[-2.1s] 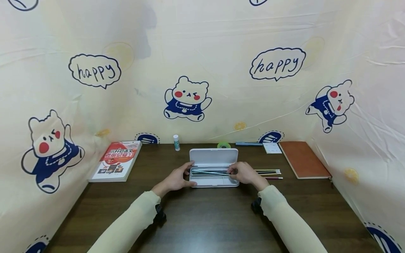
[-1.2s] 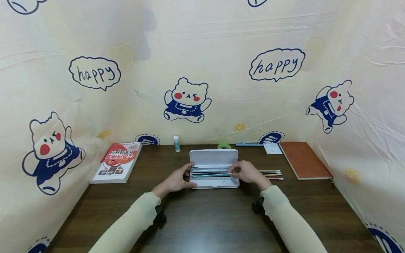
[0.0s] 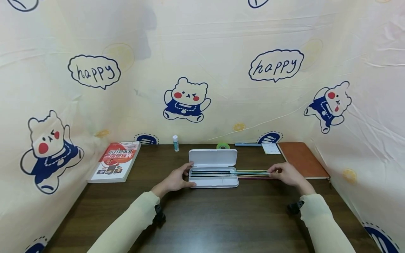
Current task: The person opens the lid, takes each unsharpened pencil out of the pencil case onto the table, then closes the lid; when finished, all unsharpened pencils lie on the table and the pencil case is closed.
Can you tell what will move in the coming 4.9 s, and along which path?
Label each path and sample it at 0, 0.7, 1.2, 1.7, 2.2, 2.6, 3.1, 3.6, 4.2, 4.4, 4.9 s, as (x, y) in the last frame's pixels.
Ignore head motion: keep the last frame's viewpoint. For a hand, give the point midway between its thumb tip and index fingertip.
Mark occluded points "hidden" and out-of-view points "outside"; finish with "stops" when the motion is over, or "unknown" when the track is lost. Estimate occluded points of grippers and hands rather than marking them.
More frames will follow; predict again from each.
teal pencil: (251, 176) (260, 180) stops
right hand: (263, 174) (270, 181) (267, 180) (255, 173) (235, 172) (225, 175) stops

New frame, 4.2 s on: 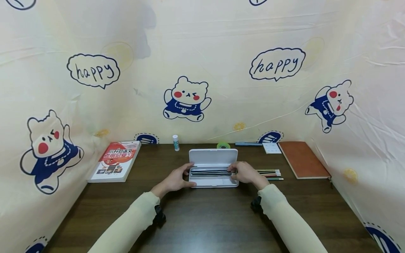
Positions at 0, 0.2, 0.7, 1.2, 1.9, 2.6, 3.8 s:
black pencil: (211, 174) (211, 175) (212, 174) (212, 174) (224, 173) (249, 174) (261, 181)
right hand: (223, 176) (223, 177) (223, 177) (224, 176) (237, 171) (263, 172) (271, 181)

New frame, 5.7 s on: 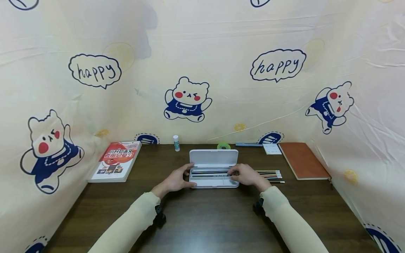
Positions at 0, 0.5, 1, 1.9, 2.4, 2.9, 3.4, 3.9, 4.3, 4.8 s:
dark green pencil: (212, 174) (212, 174) (212, 174) (234, 173) (250, 176) (260, 181) (262, 184) stops
right hand: (223, 177) (223, 177) (224, 177) (245, 174) (262, 176) (272, 181) (271, 185) (266, 181) (252, 174) (231, 173)

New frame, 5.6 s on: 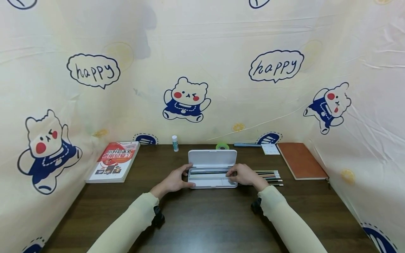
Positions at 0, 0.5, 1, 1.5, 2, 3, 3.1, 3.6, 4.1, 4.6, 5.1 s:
yellow pencil: (210, 174) (210, 175) (210, 175) (220, 174) (237, 174) (261, 186) stops
right hand: (221, 179) (222, 178) (222, 177) (232, 174) (248, 174) (272, 186) (272, 186) (270, 185) (264, 179) (246, 173) (229, 172)

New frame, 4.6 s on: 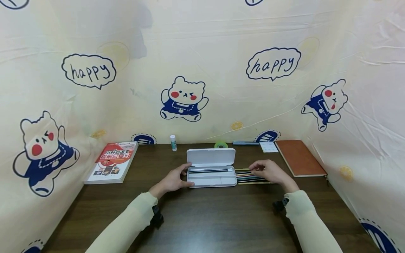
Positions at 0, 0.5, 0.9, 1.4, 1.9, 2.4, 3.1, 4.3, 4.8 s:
gray-blue pencil: (209, 171) (209, 171) (209, 171) (209, 173) (210, 171) (209, 175) (216, 172) (254, 182) (260, 185)
right hand: (245, 171) (227, 171) (222, 173) (221, 174) (221, 177) (220, 176) (227, 173) (265, 182) (269, 185)

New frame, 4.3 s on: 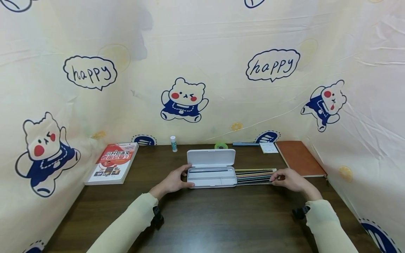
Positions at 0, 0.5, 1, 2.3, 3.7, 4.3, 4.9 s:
right hand: (265, 182) (270, 185) (268, 184) (229, 172) (221, 178) (221, 177) (224, 175)

